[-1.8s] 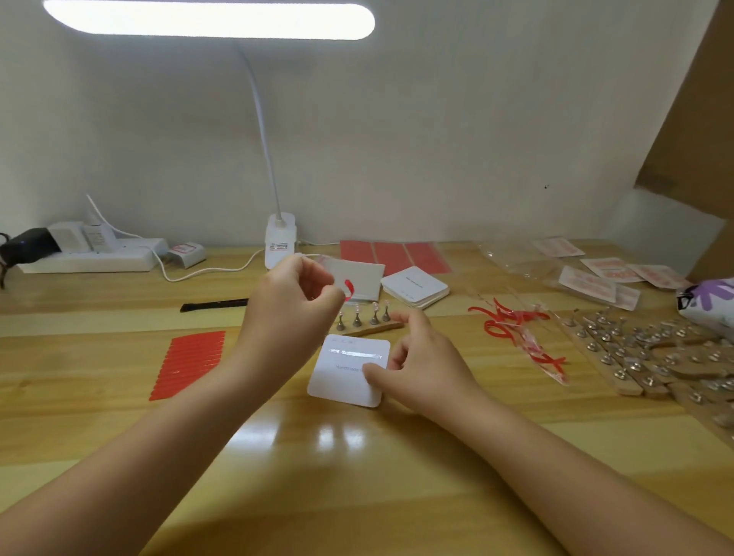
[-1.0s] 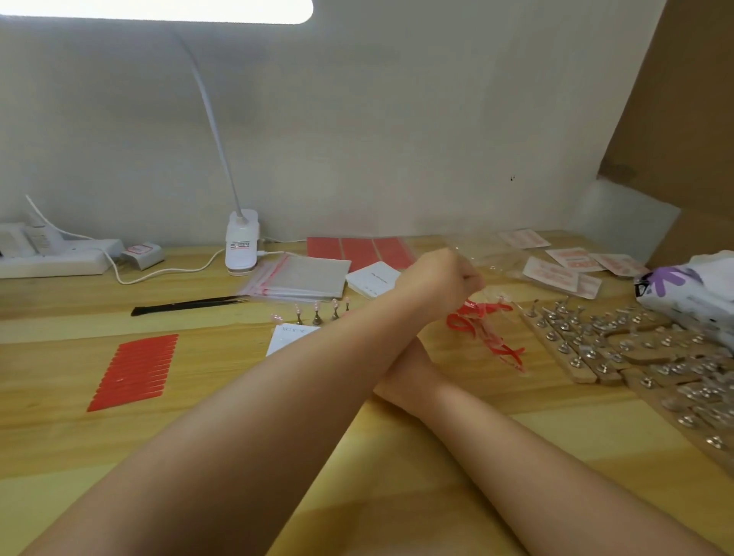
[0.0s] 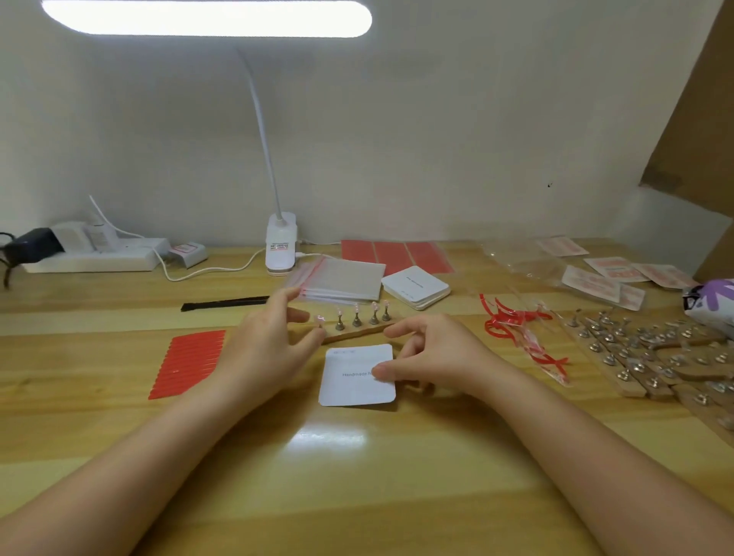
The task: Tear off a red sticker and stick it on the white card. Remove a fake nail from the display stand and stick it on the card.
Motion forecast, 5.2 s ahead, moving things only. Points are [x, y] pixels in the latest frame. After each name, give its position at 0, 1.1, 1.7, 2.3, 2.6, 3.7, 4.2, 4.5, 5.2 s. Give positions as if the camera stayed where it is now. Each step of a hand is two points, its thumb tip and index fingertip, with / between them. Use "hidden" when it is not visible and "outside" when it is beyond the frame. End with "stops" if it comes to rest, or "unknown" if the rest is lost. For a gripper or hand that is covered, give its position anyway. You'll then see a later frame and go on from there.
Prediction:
wooden nail display stand: [358, 331] [363, 325] [378, 330] [356, 332] stops
pink fake nail: [320, 319] [329, 306] [364, 331] [374, 319] [372, 321] [357, 329] [342, 318] [311, 313] [325, 317]
pink fake nail: [338, 312] [348, 305] [344, 307] [340, 309] [338, 308] [338, 308] [338, 308] [338, 308] [357, 311]
metal nail holder peg: [321, 329] [329, 320] [359, 342] [376, 326] [373, 327] [361, 335] [362, 325] [371, 323] [344, 326]
metal nail holder peg: [339, 324] [347, 317] [343, 320] [340, 323] [338, 322] [338, 322] [338, 322] [338, 322] [357, 319]
left hand: [325, 325]/[303, 284] [332, 326]/[316, 285] [369, 356]/[346, 314] [319, 332]/[313, 301] [341, 330]/[335, 321] [348, 329]/[355, 327] [349, 325]/[339, 313] [316, 315]/[305, 308] [329, 321]/[322, 317]
right hand: [371, 373]/[380, 332] [402, 327]/[410, 322] [359, 340]/[349, 341] [372, 325]/[371, 324] [371, 328]/[369, 324] [369, 340]/[361, 335] [368, 334]/[365, 333] [370, 333]/[370, 335] [344, 325]/[352, 339]

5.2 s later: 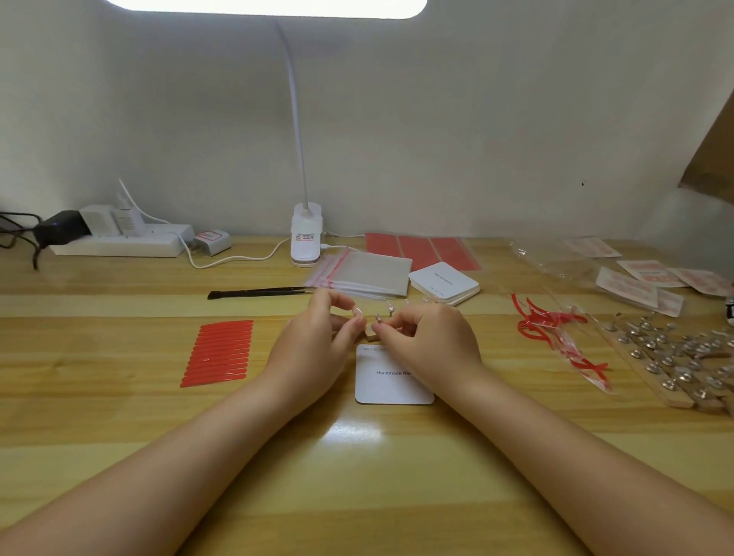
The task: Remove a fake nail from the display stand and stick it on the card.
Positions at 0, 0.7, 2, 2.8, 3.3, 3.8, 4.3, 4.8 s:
white Handmade Nail card: [392, 374] [392, 374] [391, 373] [370, 310] [385, 307] [410, 282] stops
pink fake nail: [357, 311] [358, 312] [361, 318] [325, 259] [339, 252] [365, 271] [373, 267] [373, 265]
left hand: [361, 315]/[355, 311] [364, 317]/[356, 311] [369, 322]/[360, 312] [331, 262]/[317, 255] [342, 259]/[330, 247] [366, 280]/[360, 259] [375, 277]/[371, 252] [374, 275]/[374, 248]
right hand: [375, 320]/[382, 334] [379, 326]/[383, 342] [399, 411]/[396, 345] [374, 352]/[384, 243] [375, 311]/[368, 285] [403, 278]/[399, 252] [391, 278]/[396, 250] [394, 281]/[387, 253]

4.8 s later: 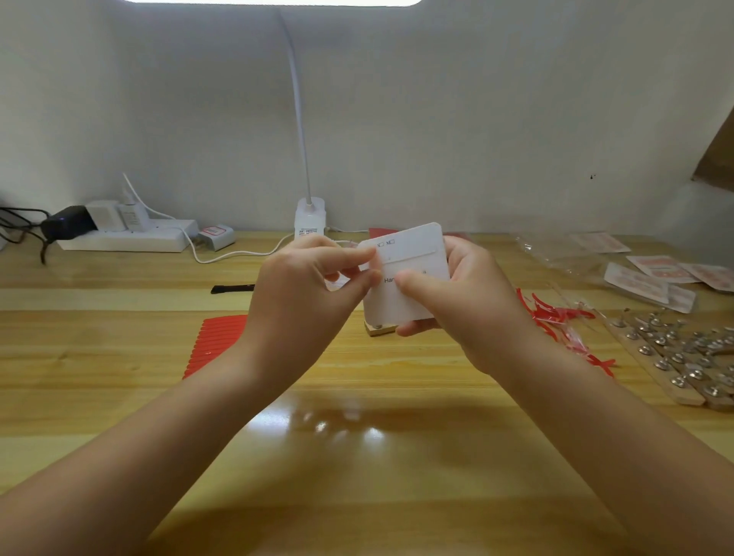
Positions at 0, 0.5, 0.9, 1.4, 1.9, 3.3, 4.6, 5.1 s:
white Handmade Nail card: [405, 275] [408, 270] [405, 272] [403, 273] [401, 273] [415, 277] [398, 297] [398, 401]
pink fake nail: [374, 258] [374, 251] [377, 256] [376, 255] [372, 254] [380, 260] [369, 274] [376, 337]
left hand: [375, 269]/[374, 241] [372, 263]/[368, 232] [382, 271]/[375, 232] [373, 259]/[372, 238] [368, 256]/[367, 237] [371, 256]/[390, 265] [369, 266]/[382, 285] [389, 341]/[378, 335]
right hand: [395, 275]/[388, 246] [400, 268]/[396, 244] [397, 270]/[391, 242] [394, 270]/[393, 244] [392, 271]/[385, 245] [392, 263]/[396, 245] [452, 233]/[424, 270] [430, 289]/[429, 320]

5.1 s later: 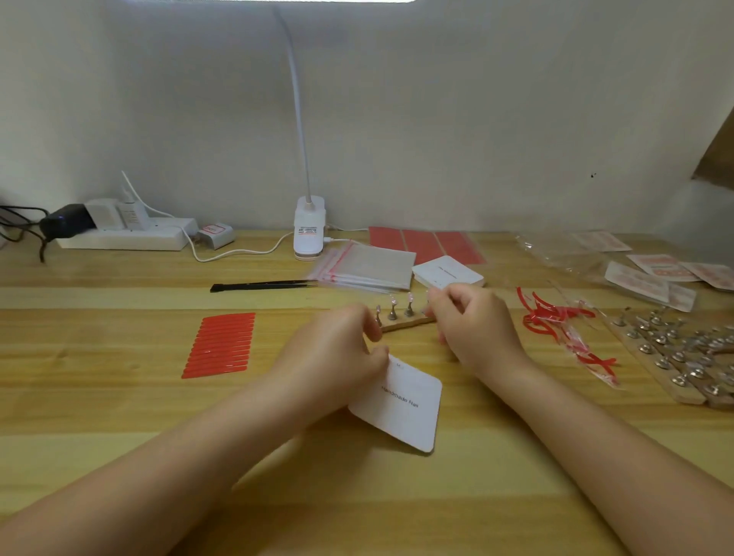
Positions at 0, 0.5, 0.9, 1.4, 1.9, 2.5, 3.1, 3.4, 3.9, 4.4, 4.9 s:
wooden nail display stand: [404, 322] [396, 324] [391, 331] [388, 330] stops
pink fake nail: [376, 335] [382, 390] stops
pink fake nail: [393, 298] [393, 299] [398, 305] [383, 307] [376, 307] [377, 304] [370, 303] [370, 301] [365, 302] [378, 303] [371, 301]
metal nail holder peg: [392, 313] [392, 314] [399, 313] [390, 313] [379, 313] [377, 312] [375, 311] [377, 309] [373, 312] [381, 308] [379, 306]
left hand: [388, 339]/[378, 334] [371, 323]/[367, 311] [374, 329]/[371, 322] [389, 315]/[382, 293] [372, 309]/[377, 298] [376, 307]/[380, 298] [364, 296]/[379, 301] [365, 294]/[373, 301] [358, 294]/[362, 307] [377, 302]/[387, 302] [360, 297]/[377, 307]
right hand: [430, 287]/[430, 319] [399, 307]/[397, 314] [393, 307]/[395, 309] [382, 318]/[384, 319] [382, 317]/[380, 319] [377, 316]/[382, 320] [379, 313]/[379, 313] [384, 311]/[380, 312] [379, 318]/[380, 321] [383, 315]/[384, 317] [383, 312]/[377, 311]

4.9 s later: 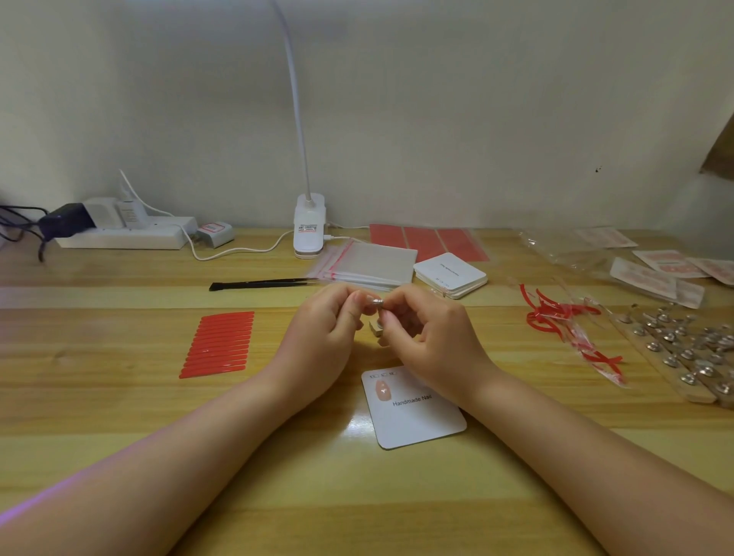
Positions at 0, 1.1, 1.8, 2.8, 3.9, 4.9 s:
white Handmade Nail card: [413, 404] [413, 404] [413, 404] [413, 404] [391, 291] [390, 270]
pink fake nail: [383, 390] [383, 390] [383, 390] [383, 390] [364, 277] hidden
pink fake nail: [372, 299] [349, 288] [365, 297] [375, 299] hidden [374, 253]
metal nail holder peg: [380, 304] [402, 291] [395, 310] [397, 318] stops
left hand: [360, 295]/[378, 304] [345, 281]/[350, 290] [364, 293]/[366, 302] [380, 303]/[378, 290] [354, 270]/[370, 274] [366, 254]/[361, 225]
right hand: [384, 310]/[378, 309] [402, 296]/[401, 304] [395, 300]/[404, 337] [393, 368]/[407, 357] [389, 338]/[402, 252] [393, 263]/[384, 242]

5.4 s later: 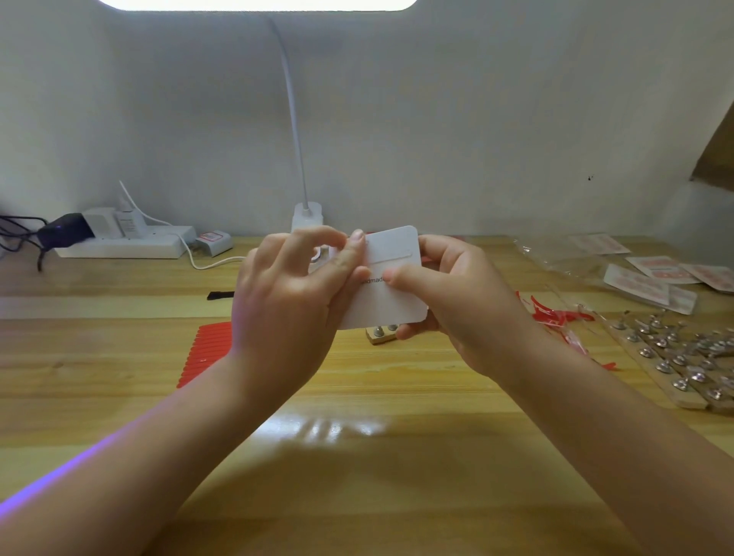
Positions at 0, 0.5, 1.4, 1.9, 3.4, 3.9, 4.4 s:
white Handmade Nail card: [381, 279] [378, 278] [379, 278] [385, 273] [399, 289] [399, 292] [416, 385]
pink fake nail: hidden hidden hidden [352, 255] [367, 269] hidden hidden
pink fake nail: [362, 259] [360, 256] [360, 259] [368, 259] [383, 271] [385, 275] [400, 369]
left hand: [356, 259]/[351, 236] [345, 249]/[341, 253] [357, 251]/[339, 259] [357, 253]/[346, 235] [368, 260]/[380, 263] [365, 266]/[369, 259] [390, 351]/[388, 342]
right hand: [383, 274]/[373, 251] [383, 274]/[376, 252] [381, 273]/[372, 252] [387, 270]/[378, 250] [387, 264]/[386, 252] [453, 214]/[414, 238] [424, 311]/[436, 327]

